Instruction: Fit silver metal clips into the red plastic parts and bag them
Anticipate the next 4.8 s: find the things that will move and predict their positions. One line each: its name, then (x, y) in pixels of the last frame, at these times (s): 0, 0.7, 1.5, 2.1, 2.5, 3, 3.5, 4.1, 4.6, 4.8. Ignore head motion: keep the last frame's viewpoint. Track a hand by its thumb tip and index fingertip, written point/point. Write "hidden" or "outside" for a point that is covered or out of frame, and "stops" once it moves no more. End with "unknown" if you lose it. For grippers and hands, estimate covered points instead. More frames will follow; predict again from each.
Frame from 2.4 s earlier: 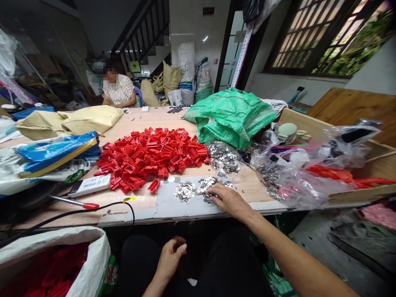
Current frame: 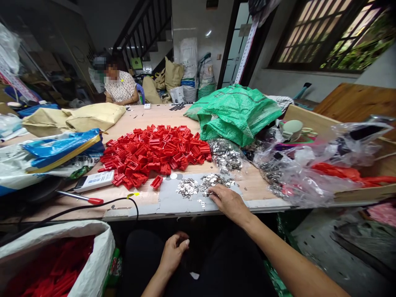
right hand: (212, 196)/(208, 194) (222, 197)/(216, 196) (222, 197)/(220, 199) (222, 195)/(221, 198) (223, 193)/(222, 196) (222, 190)/(217, 190) (229, 192)/(226, 193) stops

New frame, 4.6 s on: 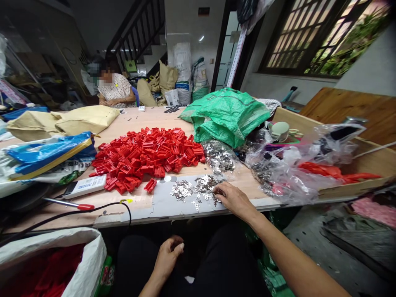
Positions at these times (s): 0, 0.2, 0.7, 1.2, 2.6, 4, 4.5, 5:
right hand: (219, 194)/(216, 194) (219, 193)/(216, 194) (217, 195)/(213, 196) (220, 193)/(215, 192) (224, 188)/(220, 188) (228, 193)/(223, 192) (221, 197)/(216, 196) (223, 195)/(220, 197)

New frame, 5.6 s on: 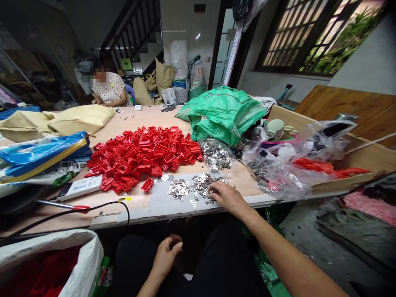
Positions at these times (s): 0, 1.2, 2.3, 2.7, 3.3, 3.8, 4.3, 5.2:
right hand: (213, 193)/(210, 193) (291, 168)/(286, 166) (227, 196)/(225, 199) (220, 191)/(219, 191) (219, 192)/(219, 193) (222, 187)/(223, 189) (219, 191)/(218, 193) (219, 186)/(219, 189)

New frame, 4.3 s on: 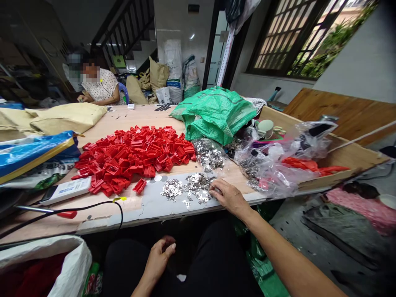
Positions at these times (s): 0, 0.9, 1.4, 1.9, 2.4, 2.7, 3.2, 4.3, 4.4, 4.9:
right hand: (212, 190)/(211, 192) (212, 185)/(211, 188) (211, 186)/(211, 189) (210, 186)/(209, 188) (214, 185)/(210, 185) (213, 185)/(209, 185) (211, 182)/(212, 185) (199, 195)/(197, 197) (198, 196)/(194, 198) (207, 196)/(204, 196)

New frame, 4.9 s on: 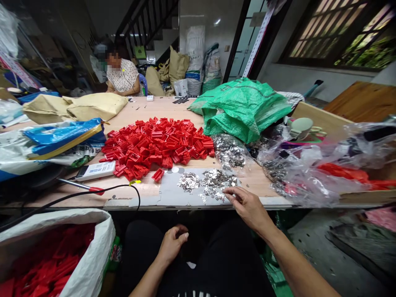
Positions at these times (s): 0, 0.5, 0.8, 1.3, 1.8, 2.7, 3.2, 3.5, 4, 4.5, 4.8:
red plastic part: (158, 175) (158, 175) (158, 175) (158, 175) (157, 176) (181, 242) (184, 233) (177, 232) (176, 223) (170, 219) (173, 221)
small silver metal clip: hidden hidden hidden hidden hidden hidden hidden hidden (200, 193) (186, 209) (183, 220)
left hand: (187, 233)/(187, 232) (188, 234)/(189, 232) (186, 216)/(189, 215) (169, 181)/(168, 177) (162, 176)/(158, 171) (188, 242)/(182, 233) (186, 227)/(183, 228) (176, 223)/(184, 217) (173, 217)/(176, 205) (180, 223)/(165, 214) (181, 230)/(169, 207)
right hand: (226, 194)/(223, 194) (209, 247)/(206, 251) (198, 239)/(195, 241) unknown

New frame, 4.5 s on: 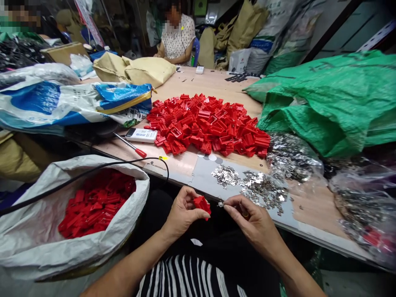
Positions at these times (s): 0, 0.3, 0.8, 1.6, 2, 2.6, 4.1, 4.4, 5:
red plastic part: (202, 205) (204, 210) (207, 213) (207, 211) (205, 209) (206, 208) (206, 208) (205, 210) (203, 207)
small silver metal clip: (221, 204) (215, 212) (212, 212) (211, 208) (209, 206) (212, 207) stops
left hand: (212, 215)/(197, 199) (212, 221)/(203, 195) (211, 220)/(213, 208) (209, 214)/(212, 206) (208, 213)/(209, 203) (206, 210)/(211, 204) (205, 210)/(210, 205) (205, 210)/(210, 205) (208, 212)/(208, 200)
right hand: (226, 206)/(225, 208) (220, 216)/(216, 217) (217, 214)/(212, 217) (217, 210)/(212, 212) (214, 209)/(209, 211) (215, 207)/(217, 215) (219, 208)/(220, 215) (218, 210)/(218, 216) (218, 212)/(218, 218)

